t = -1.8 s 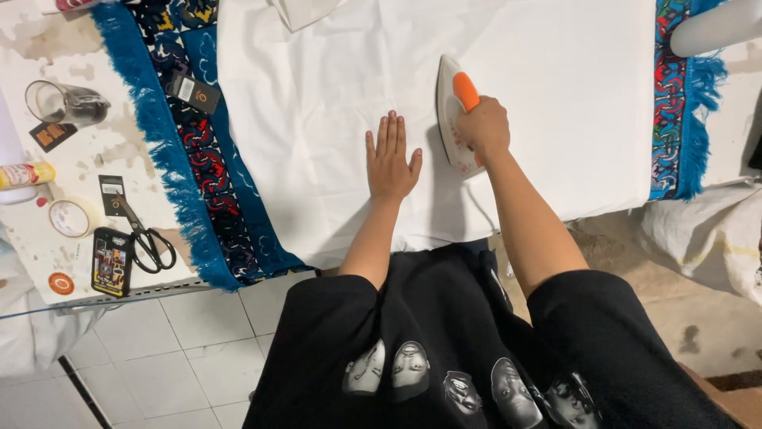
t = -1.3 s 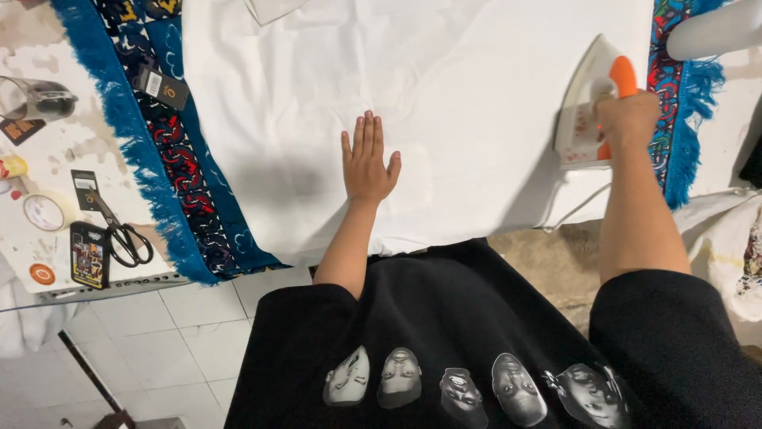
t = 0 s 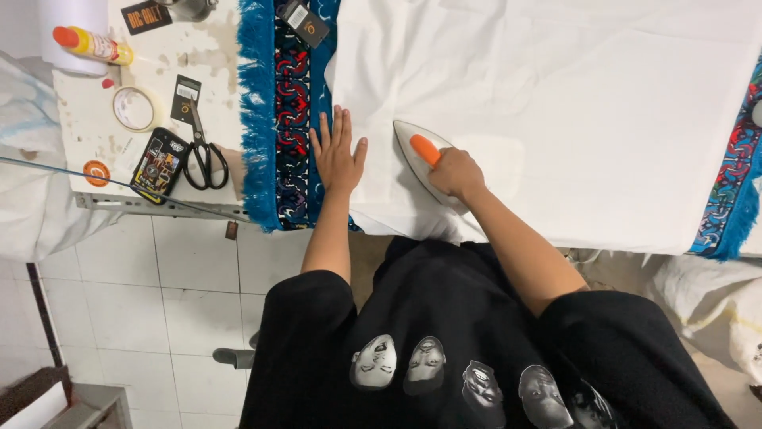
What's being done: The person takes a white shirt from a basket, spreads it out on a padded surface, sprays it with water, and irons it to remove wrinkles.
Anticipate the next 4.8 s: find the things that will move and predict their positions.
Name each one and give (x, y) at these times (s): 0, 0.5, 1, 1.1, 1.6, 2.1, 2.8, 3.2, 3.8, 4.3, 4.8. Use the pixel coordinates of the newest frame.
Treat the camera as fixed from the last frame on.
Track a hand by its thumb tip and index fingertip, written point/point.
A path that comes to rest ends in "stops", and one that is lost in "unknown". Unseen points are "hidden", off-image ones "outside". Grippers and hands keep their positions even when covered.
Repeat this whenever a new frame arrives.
white and orange iron: (429, 161) (481, 163) (409, 154) (409, 157) (405, 180) (379, 179) (483, 204) (581, 187) (448, 154) (680, 193) (498, 212)
white shirt: (530, 101) (532, 100) (517, 96) (515, 100) (511, 108) (513, 95) (536, 96) (532, 97) (538, 99) stops
left hand: (364, 139)/(344, 111) (329, 84)/(327, 96) (319, 86)/(315, 82) (319, 110)/(314, 109) (350, 205)/(349, 208) (342, 206)/(350, 211) (348, 209)/(346, 209) (348, 201)/(337, 190) (360, 160)/(346, 130) (360, 158)/(347, 128) (442, 204)/(429, 172)
right hand: (432, 175)/(440, 168) (483, 176)/(493, 169) (417, 168)/(420, 163) (415, 170)/(418, 163) (411, 193)/(412, 185) (385, 189)/(389, 179) (489, 216)/(500, 204) (588, 193)/(588, 195) (459, 168)/(464, 163) (682, 197)/(685, 205) (500, 234)/(502, 224)

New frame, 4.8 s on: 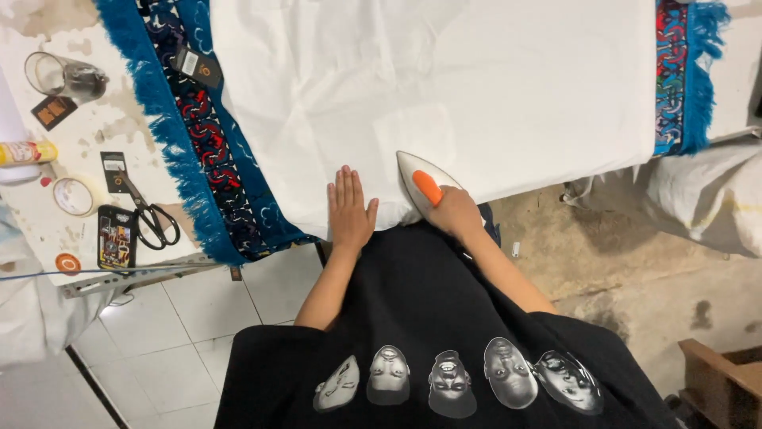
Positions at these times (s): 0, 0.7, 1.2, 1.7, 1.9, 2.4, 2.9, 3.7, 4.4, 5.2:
white and orange iron: (429, 191) (649, 140) (506, 148) (637, 79) (581, 121) (627, 104) (592, 148) (591, 133) (577, 160) (493, 155)
left hand: (375, 199)/(352, 173) (382, 200)/(361, 174) (433, 161)/(407, 135) (431, 163)/(402, 139) (430, 164)/(404, 140) (431, 164)/(405, 138) (432, 163)/(407, 138) (433, 163)/(408, 137) (434, 163)/(410, 138) (302, 196)/(273, 186)
right hand: (435, 212)/(438, 200) (653, 147)/(652, 147) (509, 166)/(510, 157) (645, 84)/(645, 83) (589, 127)/(585, 130) (633, 110)/(633, 114) (606, 158)/(601, 155) (605, 141)/(609, 134) (586, 172)/(595, 164) (504, 167)/(506, 160)

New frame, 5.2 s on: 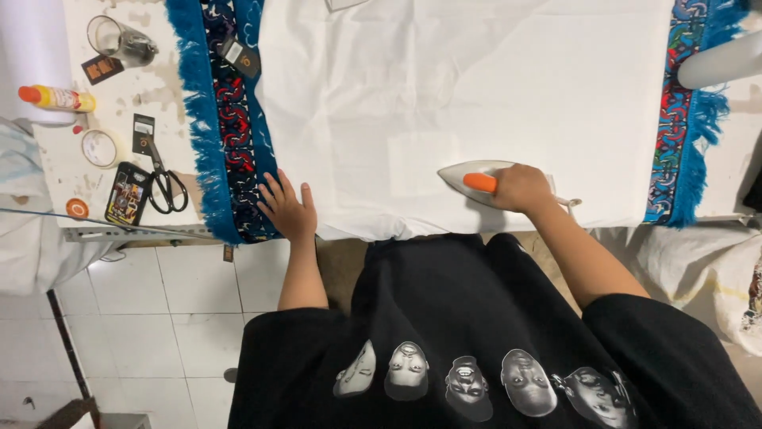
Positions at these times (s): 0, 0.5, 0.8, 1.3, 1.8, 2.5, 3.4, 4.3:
white and orange iron: (488, 184) (413, 131) (424, 133) (371, 134) (409, 188) (625, 194) outside outside
left hand: (305, 186)/(280, 170) (303, 189)/(275, 173) (301, 192)/(273, 176) (300, 195)/(277, 177) (300, 194)/(278, 177) (298, 195)/(277, 183) (343, 230)/(339, 237) (336, 245)/(335, 249)
right hand: (496, 196)/(500, 191) (422, 138)/(423, 132) (434, 137)/(439, 131) (380, 139)/(386, 130) (418, 204)/(431, 192) (634, 195)/(643, 205) outside (662, 216)/(667, 235)

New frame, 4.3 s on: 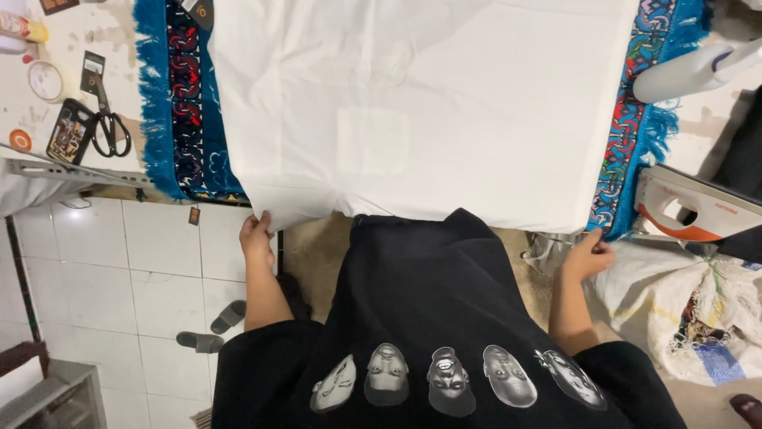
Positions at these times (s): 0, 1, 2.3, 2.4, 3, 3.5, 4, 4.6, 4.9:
white shirt: (417, 77) (410, 87) (423, 62) (424, 57) (429, 39) (427, 46) (434, 44) (429, 25) (448, 51)
left hand: (268, 208)/(267, 213) (266, 208)/(267, 213) (219, 128)/(212, 132) (216, 106)/(210, 109) (239, 20)/(233, 26) (256, 39)/(228, 32) (270, 166)/(258, 172) (201, 23)/(196, 12) (228, 111)/(222, 113)
right hand: (599, 225)/(602, 246) (564, 226)/(556, 232) (629, 163)/(615, 165) (640, 151)/(621, 155) (619, 77)/(613, 77) (603, 76)/(603, 80) (538, 118)/(562, 92) (555, 121)/(579, 106) (582, 135)/(605, 145)

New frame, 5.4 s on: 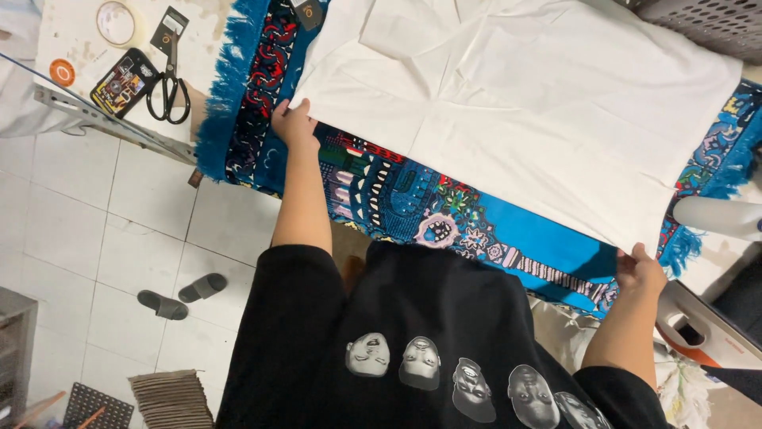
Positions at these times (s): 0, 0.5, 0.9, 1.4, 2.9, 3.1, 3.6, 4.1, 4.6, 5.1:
white shirt: (506, 101) (484, 149) (479, 151) (471, 149) (476, 147) (473, 152) (480, 158) stops
left hand: (308, 103)/(290, 100) (285, 172)/(276, 168) (283, 167)/(277, 169) (278, 176)/(277, 178) (279, 175)/(281, 176) (278, 172)/(279, 172) (375, 198)/(360, 179) (391, 224)/(392, 199) (312, 191)/(291, 175) (469, 245)/(481, 226)
right hand: (638, 243)/(641, 248) (601, 282)/(618, 282) (613, 279)/(616, 288) (609, 289)/(616, 289) (599, 290)/(607, 293) (601, 291)/(605, 297) (577, 275)/(613, 271) (562, 281)/(591, 269) (561, 280)/(599, 273) (505, 253)/(520, 226)

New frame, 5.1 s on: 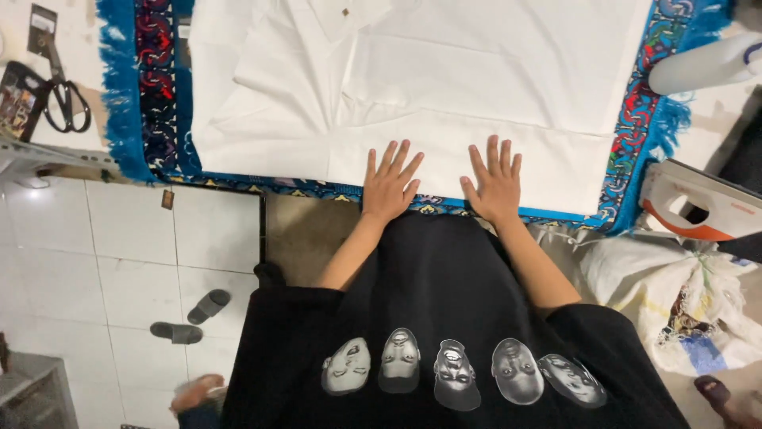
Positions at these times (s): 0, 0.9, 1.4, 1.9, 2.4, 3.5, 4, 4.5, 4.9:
white spray bottle: (707, 66) (707, 66) (705, 56) (579, 148) (436, 253) (265, 266) (228, 241) (373, 250) (446, 256)
left hand: (420, 179)/(426, 153) (401, 195)/(393, 160) (395, 203)/(394, 173) (374, 196)/(370, 167) (226, 172)/(201, 159) (201, 162)/(206, 162) (201, 166)/(207, 165) (206, 164)/(208, 163) (209, 164)/(207, 164)
right hand: (463, 178)/(473, 143) (595, 179)/(626, 171) (725, 20)/outside unknown

